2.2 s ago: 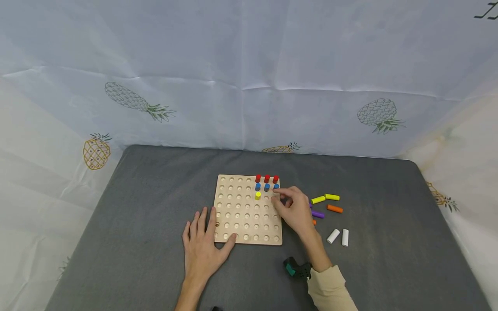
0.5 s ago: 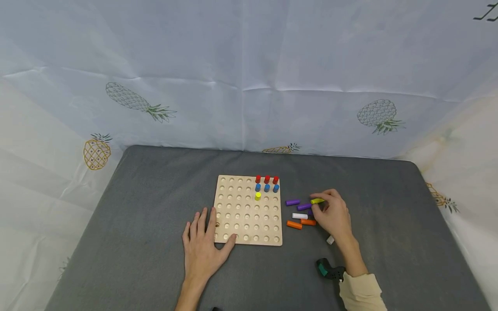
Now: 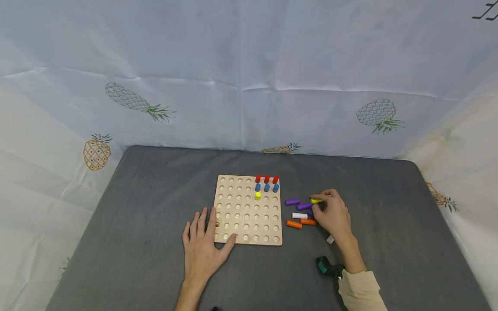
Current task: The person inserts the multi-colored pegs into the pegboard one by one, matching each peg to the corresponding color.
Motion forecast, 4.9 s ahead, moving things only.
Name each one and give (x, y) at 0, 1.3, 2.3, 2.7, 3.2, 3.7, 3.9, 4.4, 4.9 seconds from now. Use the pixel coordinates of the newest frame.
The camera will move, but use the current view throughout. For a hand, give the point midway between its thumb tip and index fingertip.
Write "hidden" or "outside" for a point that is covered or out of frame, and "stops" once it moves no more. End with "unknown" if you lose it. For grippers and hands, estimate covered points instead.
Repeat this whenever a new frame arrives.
yellow peg: (317, 201) (317, 200) (311, 197) (307, 195) (299, 193) (289, 193) (283, 194) (273, 195) (268, 195)
right hand: (315, 203) (314, 202) (310, 198) (306, 197) (298, 195) (287, 195) (281, 196) (270, 197) (266, 198)

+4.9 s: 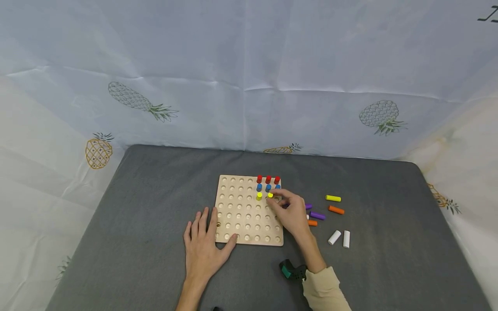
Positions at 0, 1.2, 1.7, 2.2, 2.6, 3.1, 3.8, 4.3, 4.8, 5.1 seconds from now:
right hand: (267, 198) (266, 199) (272, 198) (285, 197) (296, 197) (307, 197) (322, 196) (330, 199) stops

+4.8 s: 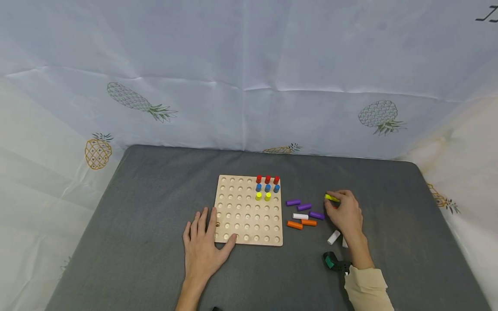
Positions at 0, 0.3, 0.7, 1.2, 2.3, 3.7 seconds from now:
yellow peg: (332, 199) (331, 198) (330, 197) (322, 193) (308, 192) (281, 195)
right hand: (330, 198) (328, 197) (328, 196) (323, 195) (308, 195) (280, 197)

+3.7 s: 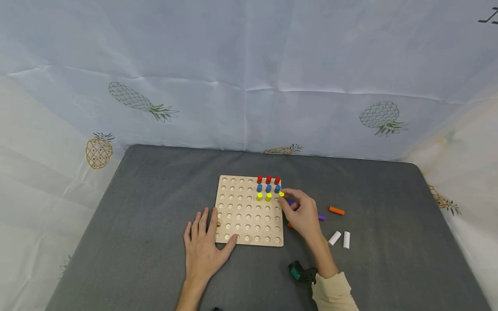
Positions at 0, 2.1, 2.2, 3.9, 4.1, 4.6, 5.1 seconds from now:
purple peg: (293, 203) (294, 203) (294, 203) (288, 199) (287, 199) (281, 200) (274, 200)
right hand: (281, 197) (289, 205) (289, 205) (287, 203) (285, 203) (279, 203) (272, 204)

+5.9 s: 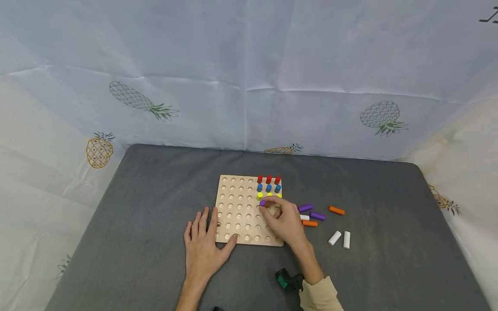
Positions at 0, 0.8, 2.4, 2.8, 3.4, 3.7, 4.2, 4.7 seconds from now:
right hand: (259, 207) (256, 210) (283, 210) (298, 209) (304, 210) (303, 208) stops

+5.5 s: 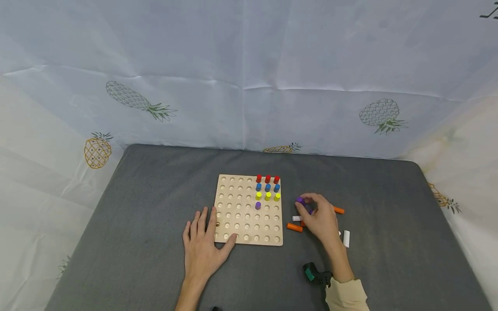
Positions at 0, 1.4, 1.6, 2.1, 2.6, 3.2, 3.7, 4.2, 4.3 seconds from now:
purple peg: (300, 200) (284, 202) (281, 201) (274, 202) (269, 204) stops
right hand: (299, 204) (282, 207) (279, 206) (271, 206) (266, 207) (265, 209) (266, 209) (273, 210) (276, 210)

